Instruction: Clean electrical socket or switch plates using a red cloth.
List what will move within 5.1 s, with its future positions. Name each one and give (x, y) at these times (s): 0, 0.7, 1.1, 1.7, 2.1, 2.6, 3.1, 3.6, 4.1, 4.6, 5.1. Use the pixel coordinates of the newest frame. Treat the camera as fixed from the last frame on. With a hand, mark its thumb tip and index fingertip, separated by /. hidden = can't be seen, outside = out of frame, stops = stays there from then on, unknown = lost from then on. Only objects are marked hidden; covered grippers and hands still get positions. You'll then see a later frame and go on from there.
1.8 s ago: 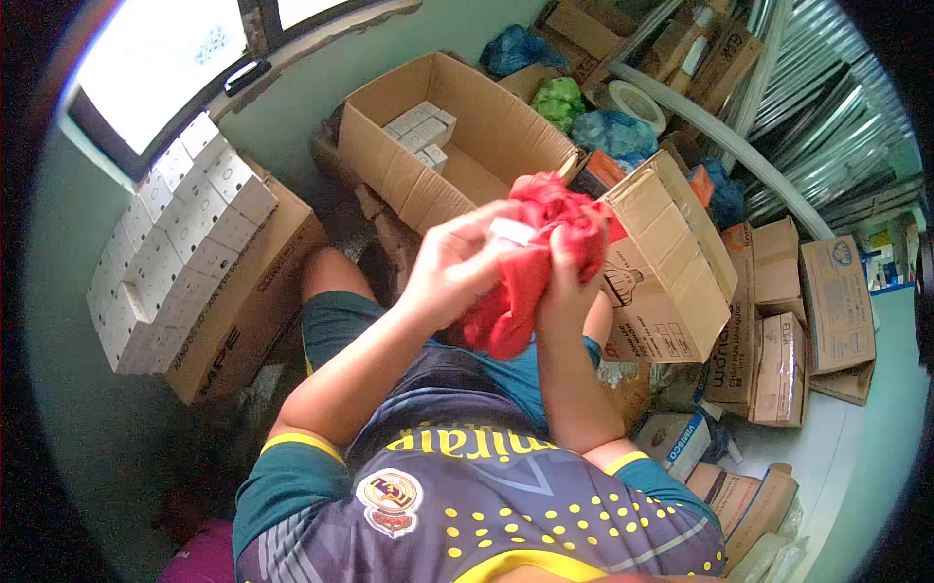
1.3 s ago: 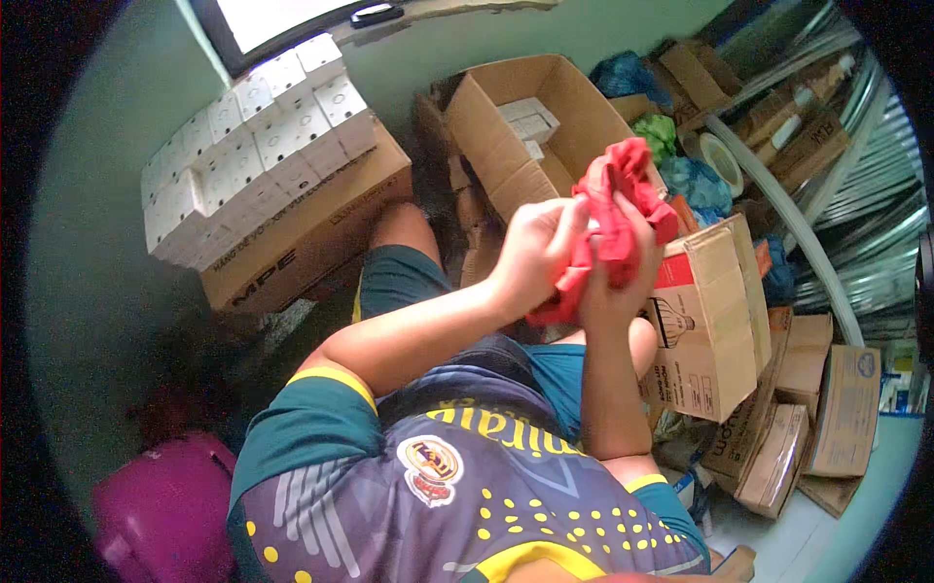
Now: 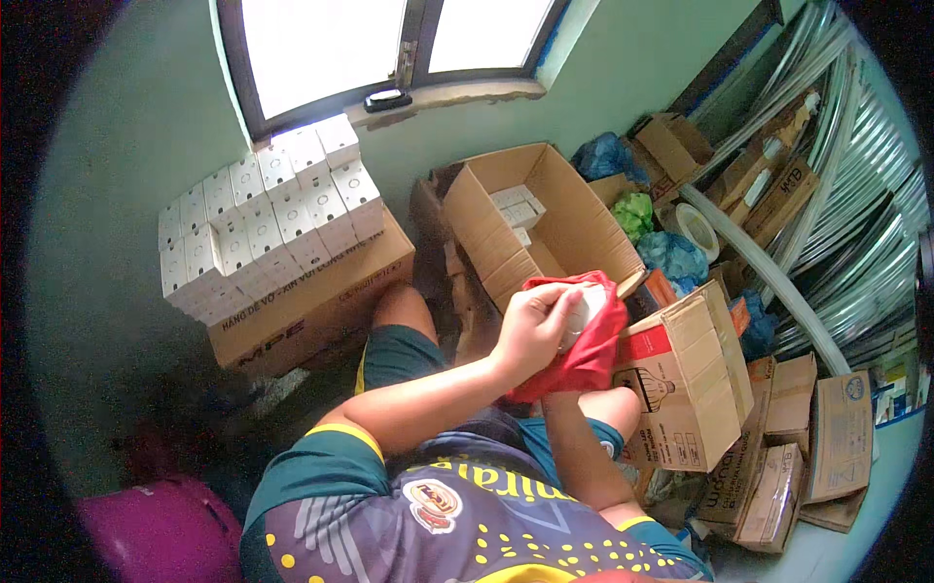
red cloth: (591, 343) (577, 309) (614, 323) (597, 327) (563, 322) (706, 362) (702, 363) (704, 369) (693, 339) (697, 321) (709, 338)
white plastic socket box: (581, 313) (556, 279) (587, 300) (595, 299) (555, 311) (254, 213) (224, 241) (223, 242) hidden hidden hidden
left hand: (576, 295)/(583, 298) (563, 269)/(578, 265) (573, 343)/(616, 265) (569, 344)/(586, 240) (525, 355)/(582, 265) (260, 248)/(257, 165) (228, 275)/(225, 213) (224, 273)/(229, 207) (332, 217)/(331, 149) (506, 222)/(513, 207) (508, 260)/(506, 245)
right hand: (591, 318)/(579, 294) (582, 329)/(600, 284) (634, 320)/(611, 280) (595, 308)/(595, 283) (585, 301)/(590, 284) (733, 335)/(741, 333) (723, 348)/(731, 350) (723, 354)/(732, 355) (692, 324)/(716, 325) (704, 308)/(721, 310) (709, 334)/(730, 333)

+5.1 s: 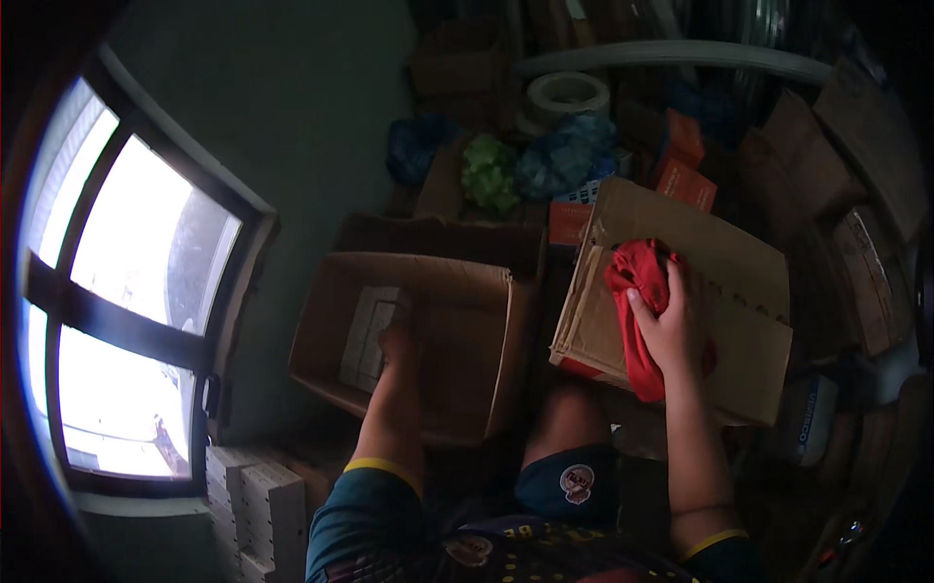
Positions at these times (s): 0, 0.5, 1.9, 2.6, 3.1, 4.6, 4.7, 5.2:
red cloth: (639, 299) (647, 290) (394, 537) (440, 515) (466, 513) (406, 582) (393, 560) outside
white plastic socket box: hidden (407, 299) (339, 504) (355, 540) (380, 525) (425, 524) (389, 537) (382, 537)
left hand: (416, 342)/(404, 331) (414, 321)/(380, 278) (320, 512)/(333, 489) (356, 554)/(341, 519) (370, 536)/(359, 499) (392, 526)/(400, 489) (363, 539)/(360, 500) (369, 544)/(363, 510)
right hand: (635, 293)/(665, 260) (647, 271)/(667, 243) (406, 549)/(384, 517) (446, 561)/(455, 467) (462, 542)/(463, 454) outside/(450, 569) outside/(432, 550) outside/(454, 582)

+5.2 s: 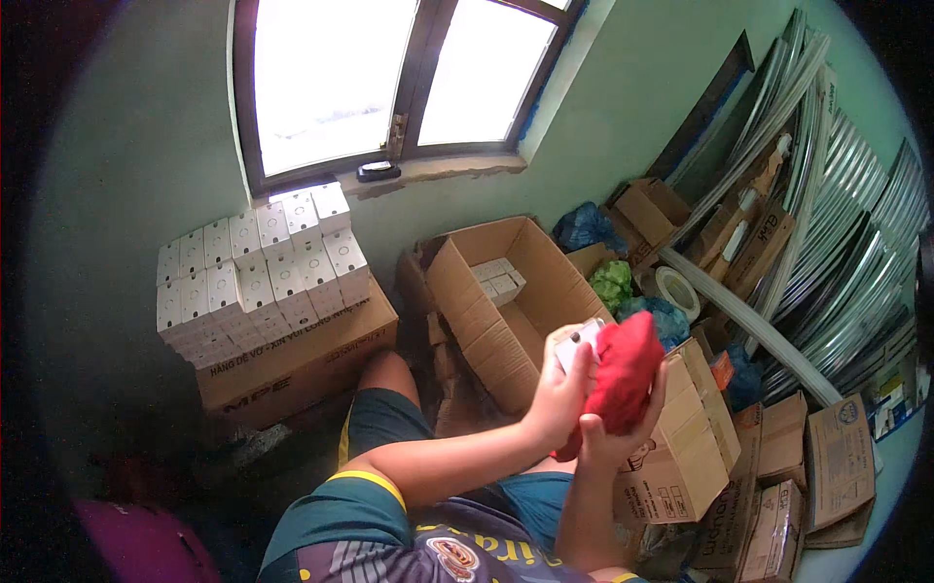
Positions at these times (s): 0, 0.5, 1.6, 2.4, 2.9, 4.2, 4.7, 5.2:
red cloth: (625, 370) (654, 383) (634, 370) (626, 354) (601, 393) (593, 368) (583, 347) (564, 365)
white plastic socket box: (579, 350) (606, 362) (586, 355) (585, 379) (555, 411) (561, 391) (554, 373) (540, 364)
left hand: (583, 342)/(584, 327) (607, 356)/(593, 336) (587, 344)/(574, 321) (589, 355)/(591, 348) (584, 357)/(575, 346) (566, 376)/(578, 358) (561, 371)/(562, 344) (535, 325)/(529, 296)
right hand: (587, 416)/(667, 368) (646, 408)/(684, 395) (585, 406)/(641, 391) (590, 402)/(638, 367) (574, 430)/(597, 372) (585, 392)/(621, 359) (583, 378)/(612, 347) (538, 404)/(598, 356)

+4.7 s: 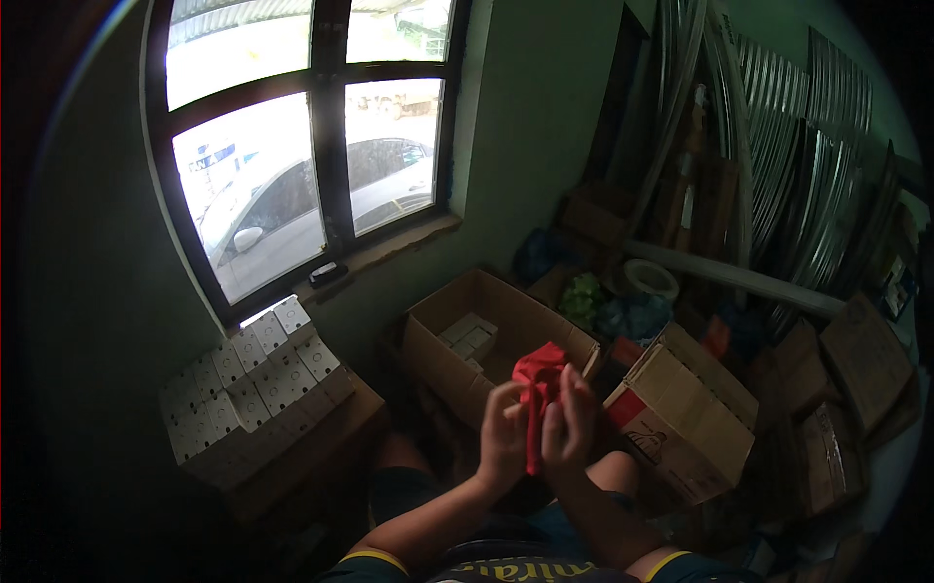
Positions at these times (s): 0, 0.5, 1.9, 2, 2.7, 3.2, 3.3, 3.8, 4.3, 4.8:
red cloth: (540, 382) (528, 404) (680, 375) (689, 381) (694, 388) (691, 393) (685, 402) (657, 393) (664, 396) (666, 392)
white plastic socket box: (522, 412) (505, 410) (269, 390) (261, 392) (243, 403) stops
left hand: (528, 409)/(520, 385) (487, 379)/(474, 355) (287, 419)/(280, 353) (271, 419)/(264, 357) (246, 430)/(244, 380) (254, 431)/(242, 382) (292, 412)/(277, 365) (522, 493)/(528, 480) (483, 392)/(476, 386) (475, 375)/(467, 368)
right hand: (549, 409)/(567, 373) (515, 445)/(558, 384) (688, 368)/(699, 363) (695, 370)/(707, 367) (695, 383)/(716, 384) (700, 389)/(707, 388) (693, 402)/(692, 394) (655, 384)/(676, 366) (672, 380)/(682, 372) (674, 377)/(683, 369)

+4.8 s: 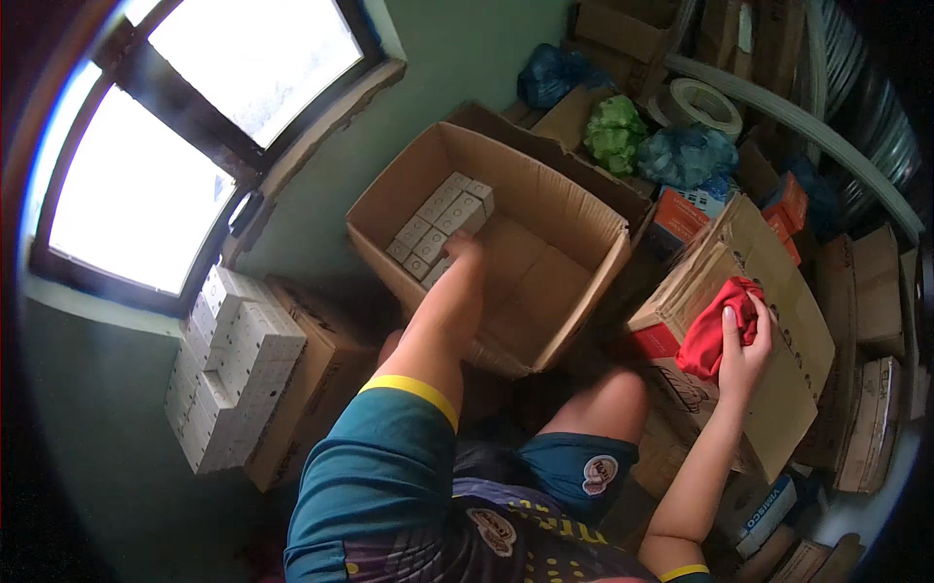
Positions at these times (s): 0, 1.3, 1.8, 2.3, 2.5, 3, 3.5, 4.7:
red cloth: (718, 328) (489, 455) (527, 500) (599, 442) (466, 563) (435, 508) (400, 510) (509, 486)
white plastic socket box: hidden (393, 457) (386, 500) (393, 503) (398, 484) (360, 478) (361, 447) (448, 464)
left hand: (473, 246)/(463, 236) (418, 514)/(300, 426) (345, 491)/(372, 464) (360, 516)/(388, 462) (346, 496)/(388, 429) (355, 497)/(356, 452) (306, 431)/(366, 407) (416, 498)/(429, 456)
right hand: (735, 309)/(751, 294) (473, 479)/(537, 404) (491, 510)/(570, 459) (584, 489)/(644, 432) (419, 580)/(571, 536) (440, 536)/(519, 489) (427, 521)/(410, 491) (510, 477)/(531, 411)

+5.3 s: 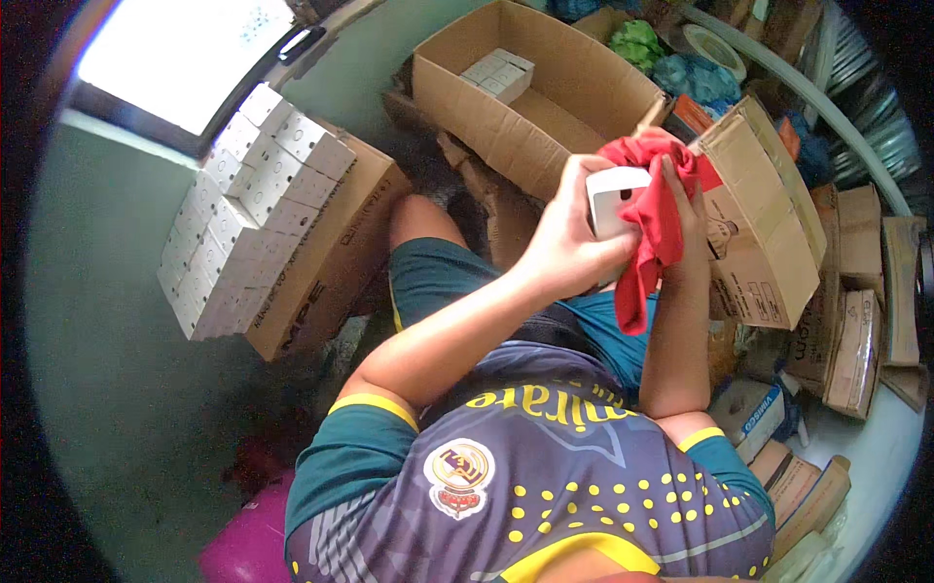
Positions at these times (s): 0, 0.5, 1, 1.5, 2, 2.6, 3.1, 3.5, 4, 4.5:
red cloth: (657, 204) (654, 170) (622, 145) (593, 121) (581, 103) (586, 243) (626, 221) (769, 197) (776, 217) (777, 218)
white plastic socket box: (619, 201) (626, 176) (585, 126) (615, 180) (542, 115) (577, 145) (592, 143) (275, 165) (248, 192) (250, 192)
left hand: (641, 236)/(619, 171) (607, 163)/(602, 176) (595, 112)/(599, 128) (621, 171)/(605, 169) (514, 68)/(540, 81) (529, 109)/(549, 99) (558, 208)/(609, 124) (283, 192)/(279, 126) (255, 216)/(244, 172) (256, 217)/(244, 176)
right hand: (667, 158)/(651, 135) (672, 158)/(689, 125) (576, 223)/(611, 153) (618, 188)/(630, 112) (546, 226)/(601, 111) (576, 202)/(593, 145) (647, 123)/(618, 129) (796, 173)/(794, 173) (803, 215)/(803, 219) (804, 217)/(802, 225)

